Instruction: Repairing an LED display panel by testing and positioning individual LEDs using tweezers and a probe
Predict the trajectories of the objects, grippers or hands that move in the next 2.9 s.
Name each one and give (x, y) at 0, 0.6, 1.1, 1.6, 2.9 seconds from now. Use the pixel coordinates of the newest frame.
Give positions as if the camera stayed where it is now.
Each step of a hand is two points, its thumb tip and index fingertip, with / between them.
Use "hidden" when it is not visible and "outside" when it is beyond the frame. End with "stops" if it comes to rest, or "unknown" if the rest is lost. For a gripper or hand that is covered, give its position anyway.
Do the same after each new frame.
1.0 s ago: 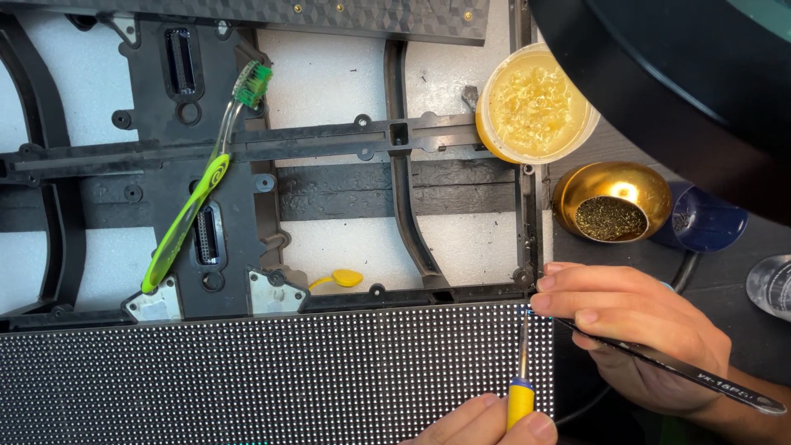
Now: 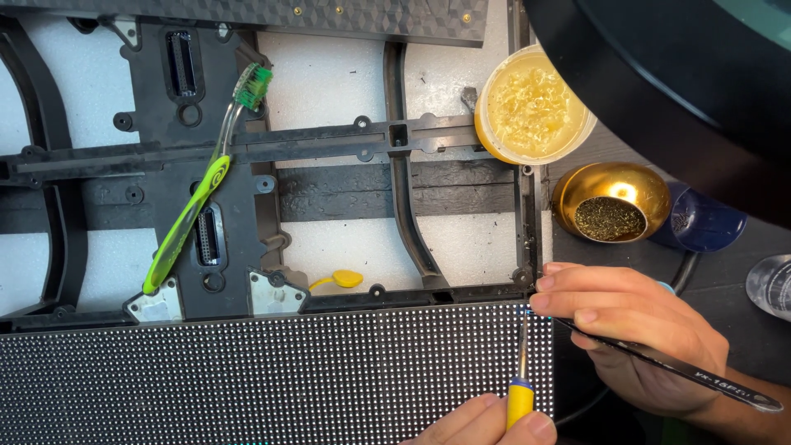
black tweezers: (659, 358) (658, 359) (657, 357) (657, 358) (677, 358)
right hand: (588, 341)/(579, 317) (586, 339)/(577, 318) (587, 339)/(576, 319) (587, 342)/(576, 321) (608, 345)/(590, 319)

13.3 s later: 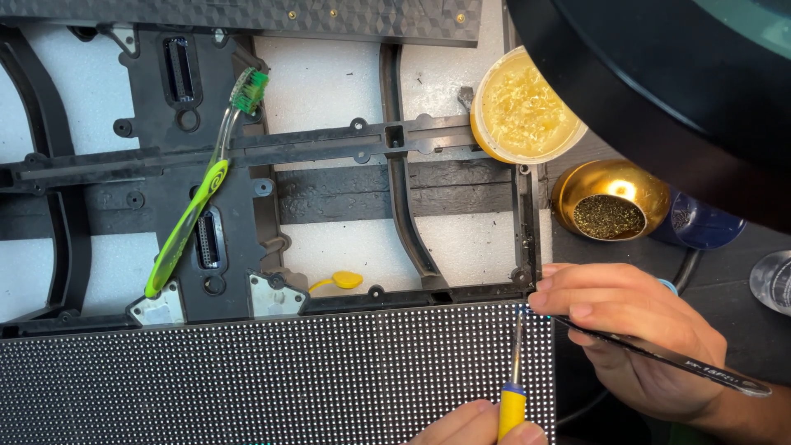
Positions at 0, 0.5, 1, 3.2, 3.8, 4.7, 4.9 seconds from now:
soldering iron with yellow and blue handle: hidden (511, 404) (507, 408) outside (643, 444) (600, 441) (592, 437)
black tweezers: (653, 351) (654, 349) (682, 346) hidden (527, 368) (514, 352) (515, 351)
right hand: (582, 334)/(572, 316) (582, 337)/(574, 314) (609, 337)/(602, 308) outside outside outside outside

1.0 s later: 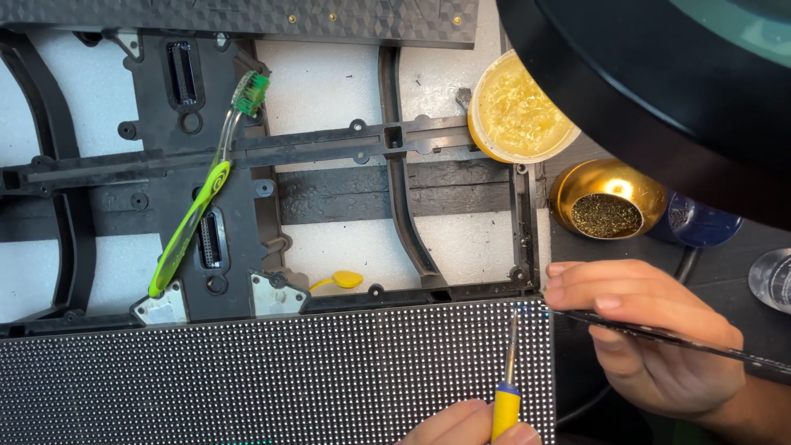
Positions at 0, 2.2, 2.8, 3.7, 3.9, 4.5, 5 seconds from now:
soldering iron with yellow and blue handle: (506, 404) outside (640, 438) (597, 435) (589, 432) (582, 420) (578, 416)
black tweezers: (677, 340) hidden (522, 360) (510, 345) stops
right hand: (606, 332)/(599, 304) outside outside outside outside outside outside

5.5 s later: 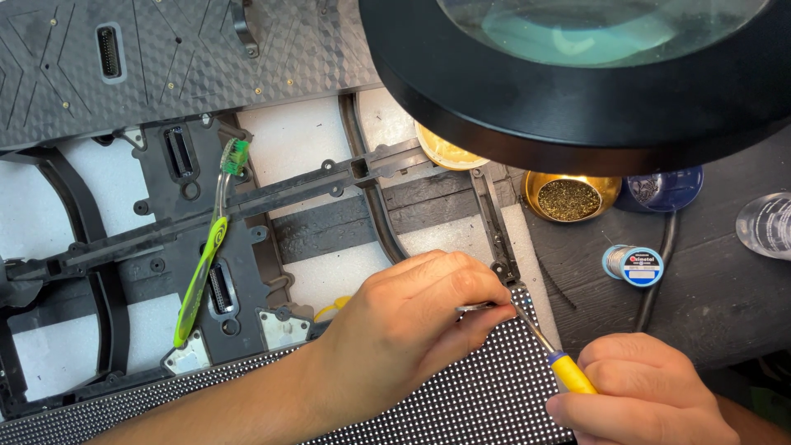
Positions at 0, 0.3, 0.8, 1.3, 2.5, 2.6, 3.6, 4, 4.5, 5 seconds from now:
black tweezers: (481, 307) (481, 306) (482, 306) (484, 307) (485, 309) (485, 309) (491, 323) (494, 327) stops
left hand: (511, 321)/(506, 303) (511, 321)/(505, 302) (511, 321)/(506, 303) (513, 320)/(508, 303) (512, 321)/(508, 307) (512, 321)/(508, 308) (508, 330)/(513, 313) (509, 330)/(512, 318) stops

